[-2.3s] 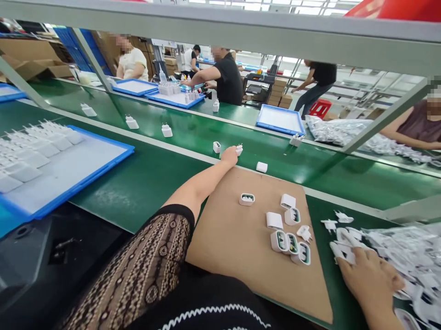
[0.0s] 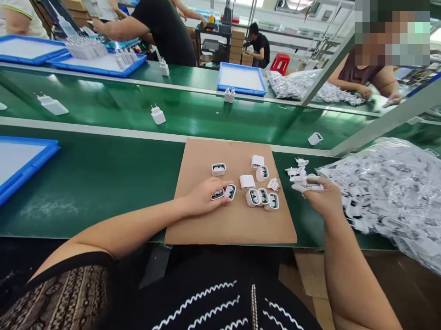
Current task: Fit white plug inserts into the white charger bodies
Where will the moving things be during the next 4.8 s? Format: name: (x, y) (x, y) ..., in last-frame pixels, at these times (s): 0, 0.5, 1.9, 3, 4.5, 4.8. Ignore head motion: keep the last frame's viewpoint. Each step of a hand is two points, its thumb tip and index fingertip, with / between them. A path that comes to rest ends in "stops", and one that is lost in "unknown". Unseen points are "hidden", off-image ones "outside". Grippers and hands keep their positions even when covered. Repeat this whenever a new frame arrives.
white charger body: (218, 193) (223, 193) (198, 193) (182, 196) (189, 121) (118, 124)
handful of white plug inserts: (307, 184) (298, 191) (238, 189) (215, 191) (247, 193) (246, 193)
white plug insert: hidden hidden hidden hidden (247, 190) (224, 207)
left hand: (230, 200)/(234, 184) (242, 207)/(242, 186) (216, 211)/(215, 179) (217, 201)/(216, 196) (197, 129)/(193, 118) (215, 179)/(216, 175)
right hand: (301, 188)/(304, 182) (286, 194)/(290, 183) (235, 193)/(234, 181) (219, 189)/(220, 195) (240, 182)/(241, 180) (235, 182)/(237, 179)

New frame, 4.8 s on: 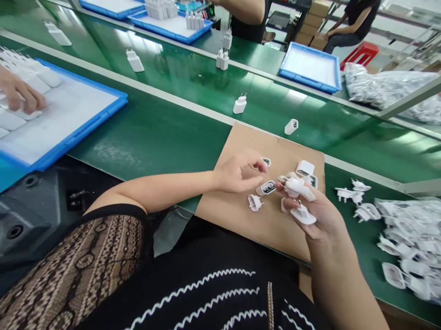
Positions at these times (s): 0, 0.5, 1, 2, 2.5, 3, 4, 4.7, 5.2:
white charger body: (265, 162) (265, 162) (261, 162) (250, 159) (252, 155) (247, 154) (207, 81) stops
white charger body: (291, 126) (291, 126) (291, 126) (291, 126) (291, 126) (291, 126) (218, 96) (253, 162) (247, 159)
handful of white plug inserts: (298, 200) (285, 188) (287, 171) (268, 160) (271, 156) (267, 160) (302, 165) (283, 167) (260, 160)
left hand: (262, 173)/(265, 169) (276, 184)/(279, 183) (259, 168)/(267, 160) (262, 168)/(262, 163) (262, 167)/(262, 164) (261, 168)/(264, 159) (219, 107)/(219, 93) (264, 178)/(257, 163) (261, 176)/(253, 164)
right hand: (290, 184)/(288, 181) (278, 186)/(279, 172) (280, 172)/(284, 165) (276, 164)/(271, 166) (280, 162)/(272, 162) (272, 164)/(267, 166) (293, 162)/(292, 155) (273, 168)/(278, 161) (266, 165)/(257, 159)

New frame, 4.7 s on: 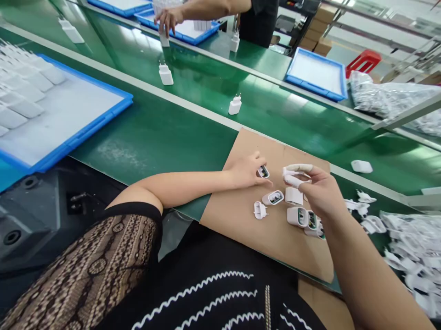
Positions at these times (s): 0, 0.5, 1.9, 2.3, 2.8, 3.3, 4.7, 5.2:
white charger body: (263, 171) (247, 161) (275, 140) (260, 108) (248, 104) (163, 74) stops
white charger body: (362, 167) (362, 167) (362, 167) (362, 167) (362, 167) (362, 167) (271, 174) (256, 172)
handful of white plug inserts: (293, 177) (268, 168) hidden hidden hidden hidden hidden hidden
handful of white plug inserts: hidden hidden (368, 210) (353, 205) (361, 207) (399, 224) (352, 206) (289, 179)
left hand: (271, 186)/(264, 170) (268, 184)/(260, 172) (260, 147)/(257, 143) (250, 116)/(247, 112) (242, 115)/(236, 100) (281, 127)/(286, 118) (267, 185)/(264, 164) (275, 183)/(280, 167)
right hand: (283, 178)/(287, 170) (274, 174)/(265, 167) (354, 209)/(366, 195) (344, 207)/(348, 202) (358, 205)/(366, 207) (434, 209)/(416, 222) (346, 206)/(339, 194) (282, 177)/(280, 176)

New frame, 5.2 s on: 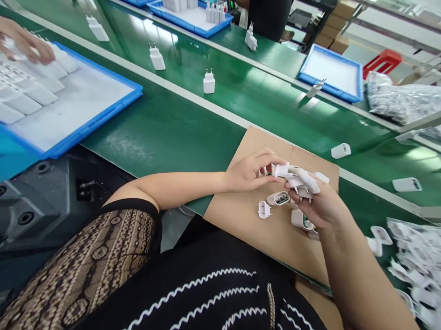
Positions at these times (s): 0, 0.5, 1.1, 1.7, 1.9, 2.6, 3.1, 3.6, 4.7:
white charger body: (266, 171) (267, 167) (256, 164) (254, 164) (260, 167) (280, 106) (220, 70) stops
white charger body: (340, 150) (340, 150) (340, 150) (340, 150) (340, 150) (340, 150) (285, 118) (269, 169) (269, 168)
handful of white plug inserts: (298, 180) (294, 175) (281, 171) (277, 170) (277, 171) (310, 183) (321, 180) (306, 174) (277, 168)
left hand: (283, 183)/(290, 168) (268, 181)/(275, 167) (271, 179)/(266, 174) (270, 177)/(272, 169) (270, 177)/(270, 165) (266, 114)/(264, 116) (285, 127)/(285, 112) (270, 177)/(283, 161) (271, 176)/(261, 164)
right hand: (291, 178)/(288, 177) (295, 182)/(292, 169) (282, 176)/(274, 167) (285, 174)/(279, 175) (284, 175)/(279, 177) (303, 187)/(306, 175) (311, 186)/(323, 170) (302, 179)/(301, 167) (278, 175)/(273, 173)

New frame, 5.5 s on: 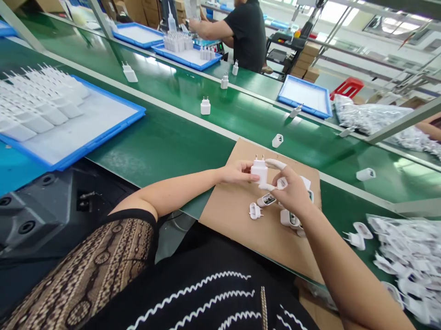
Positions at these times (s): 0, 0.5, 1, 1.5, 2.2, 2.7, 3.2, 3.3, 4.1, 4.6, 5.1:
white charger body: (259, 171) (296, 175) (304, 235) (301, 196) (302, 225) (294, 174) (261, 125) (254, 127) (213, 100) stops
white charger body: (277, 140) (277, 140) (277, 140) (277, 140) (277, 140) (277, 140) (277, 140) (274, 143) (260, 161) (256, 174) (251, 174)
handful of white plug inserts: (281, 183) (276, 199) (330, 279) (318, 227) (329, 252) (318, 207) (341, 234) (343, 235) (308, 203) (273, 176) (260, 174)
left hand: (262, 181)/(262, 175) (270, 189)/(272, 180) (295, 277)/(277, 226) (288, 211)/(286, 201) (287, 233)/(281, 224) (282, 180)/(289, 171) (255, 127)/(252, 115) (246, 119)/(241, 103) (252, 167)/(260, 154) (257, 189)/(259, 172) (257, 183)/(252, 179)
right hand: (265, 183)/(267, 161) (273, 195)/(273, 171) (297, 257)/(340, 227) (292, 215)/(309, 200) (308, 234)/(301, 220) (300, 199)/(316, 183) (330, 231)/(335, 223) (335, 229)/(339, 219) (304, 209)/(308, 197) (273, 178)/(269, 170) (267, 178)/(256, 174)

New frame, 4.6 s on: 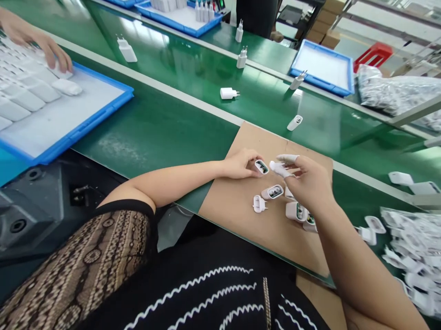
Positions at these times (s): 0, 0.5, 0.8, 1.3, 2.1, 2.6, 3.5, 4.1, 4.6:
white charger body: (261, 167) (256, 165) (260, 166) (261, 166) (258, 165) (267, 114) (243, 102) stops
white charger body: (294, 123) (294, 123) (294, 123) (294, 123) (294, 123) (294, 123) (272, 157) (269, 168) (267, 162)
handful of white plug inserts: (280, 169) (265, 165) (267, 164) (267, 164) hidden hidden hidden hidden hidden
handful of white plug inserts: hidden hidden hidden hidden hidden (376, 223) (364, 209) (306, 182) (289, 168)
left hand: (261, 181)/(264, 162) (262, 175)/(256, 170) (263, 175)/(257, 170) (262, 175)/(256, 170) (261, 170)/(258, 165) (270, 119)/(268, 118) (269, 158)/(274, 150) (284, 172)/(285, 167) (274, 165)/(282, 150)
right hand: (280, 170)/(277, 161) (274, 170)/(261, 165) (278, 168)/(265, 161) (277, 170)/(264, 162) (279, 172)/(277, 154) (346, 216)/(357, 214) (377, 197)/(356, 197) (294, 181)/(304, 171) (283, 169)/(284, 160)

